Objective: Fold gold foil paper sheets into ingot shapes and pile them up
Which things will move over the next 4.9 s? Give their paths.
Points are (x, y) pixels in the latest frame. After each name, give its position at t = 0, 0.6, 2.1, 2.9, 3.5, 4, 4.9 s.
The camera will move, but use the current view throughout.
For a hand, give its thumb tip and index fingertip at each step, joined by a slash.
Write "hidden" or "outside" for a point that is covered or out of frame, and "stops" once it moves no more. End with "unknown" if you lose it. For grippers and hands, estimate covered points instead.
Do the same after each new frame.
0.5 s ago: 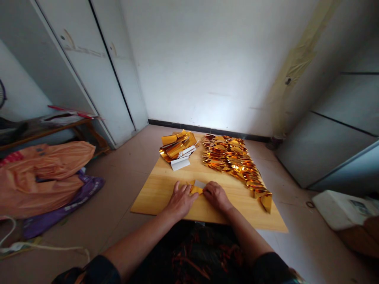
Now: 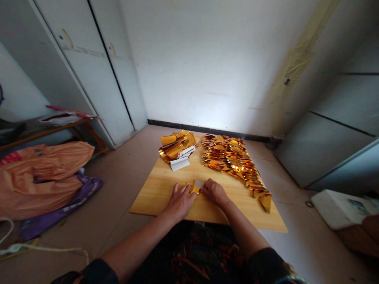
left hand: (192, 198)/(194, 196) (193, 199)/(199, 192) (189, 190)/(191, 190) (189, 196)/(194, 186) (189, 196)/(194, 188) (188, 195)/(190, 193) (189, 194)/(190, 193)
right hand: (205, 187)/(205, 190) (204, 187)/(205, 189) (196, 201)/(194, 203) (193, 196)/(191, 198) (193, 194)/(192, 197) (193, 192)/(193, 194) (197, 192)/(194, 190)

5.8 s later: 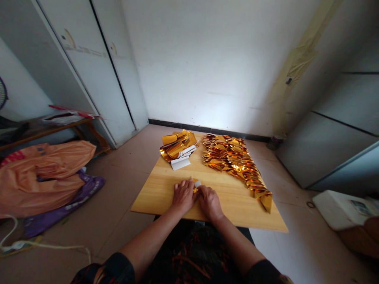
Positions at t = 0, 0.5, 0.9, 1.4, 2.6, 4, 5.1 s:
left hand: (197, 191)/(195, 182) (190, 189)/(194, 186) (192, 186)/(195, 185) (192, 186)/(195, 183) (192, 182)/(194, 181) (194, 187)/(196, 188) (191, 191)/(195, 185)
right hand: (201, 194)/(197, 192) (199, 192)/(200, 195) (198, 191)/(200, 192) (205, 187)/(201, 187) (206, 184)/(205, 186) (207, 184)/(204, 184) (193, 190)/(200, 183)

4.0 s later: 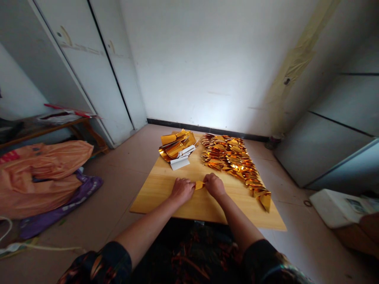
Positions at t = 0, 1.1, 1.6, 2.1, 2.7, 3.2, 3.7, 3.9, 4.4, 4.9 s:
left hand: (194, 187)/(196, 187) (190, 191)/(195, 185) (190, 190)/(195, 185) (190, 191)/(195, 185) (190, 191)/(195, 185) (189, 191)/(195, 185) (189, 191)/(194, 185) (189, 191)/(194, 185) (189, 192)/(195, 186) (187, 193)/(191, 194)
right hand: (206, 184)/(204, 184) (193, 190)/(200, 183) (207, 187)/(206, 185) (204, 185)/(207, 184) (208, 185)/(211, 183) (202, 181)/(200, 180) (201, 185)/(201, 182) (204, 184)/(203, 182) (198, 183)/(196, 182) (193, 189)/(195, 183)

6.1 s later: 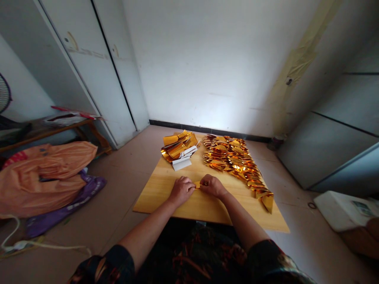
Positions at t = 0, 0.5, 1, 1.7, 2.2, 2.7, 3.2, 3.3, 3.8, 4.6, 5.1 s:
left hand: (193, 188)/(196, 188) (193, 185)/(195, 184) (194, 184)/(192, 169) stops

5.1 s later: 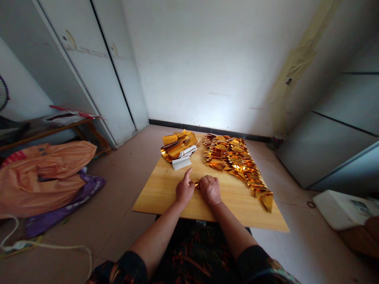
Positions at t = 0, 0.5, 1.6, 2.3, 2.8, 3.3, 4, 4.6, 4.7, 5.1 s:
gold foil paper sheet: (195, 183) (196, 182) (194, 181) (192, 176) (194, 176) (218, 166) (222, 153) (225, 150) stops
left hand: (192, 183)/(190, 169) (195, 184)/(190, 169) (194, 183)/(187, 166) (194, 179)/(183, 165) (197, 178)/(184, 165) (194, 182)/(187, 168) (193, 185)/(194, 176) (193, 186)/(194, 178) stops
right hand: (201, 181)/(201, 185) (200, 180)/(200, 184) (203, 180)/(203, 185) (202, 183)/(202, 182) (204, 180)/(205, 181) (227, 173)/(226, 174) (229, 156)/(227, 156) (230, 154)/(229, 154) (230, 154)/(229, 154) (231, 151)/(230, 153)

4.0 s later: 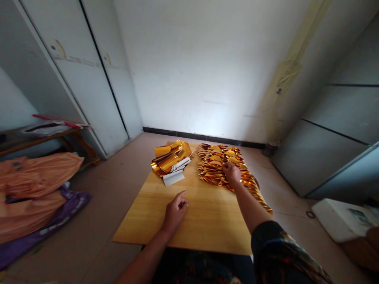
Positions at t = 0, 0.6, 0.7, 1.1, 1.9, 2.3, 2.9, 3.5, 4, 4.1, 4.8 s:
gold foil paper sheet: hidden hidden hidden hidden hidden hidden (181, 164) (180, 165) (171, 163) (177, 171) (197, 206)
left hand: (186, 203)/(187, 192) (187, 204)/(188, 194) (187, 205)/(188, 194) (187, 205)/(189, 195) (169, 175)/(171, 171) (172, 171)/(176, 168) (172, 171)/(175, 172) (172, 170)/(171, 173) (170, 170)/(172, 168) (176, 177)/(178, 173) (198, 212)/(201, 209)
right hand: (225, 168)/(223, 168) (226, 165)/(225, 165) (226, 165)/(225, 165) (226, 162)/(226, 163) (210, 189)/(211, 193) (210, 196)/(210, 201) (210, 196)/(210, 200) (209, 196)/(210, 200) (210, 196)/(210, 200) (211, 196)/(210, 200) (210, 208)/(206, 210)

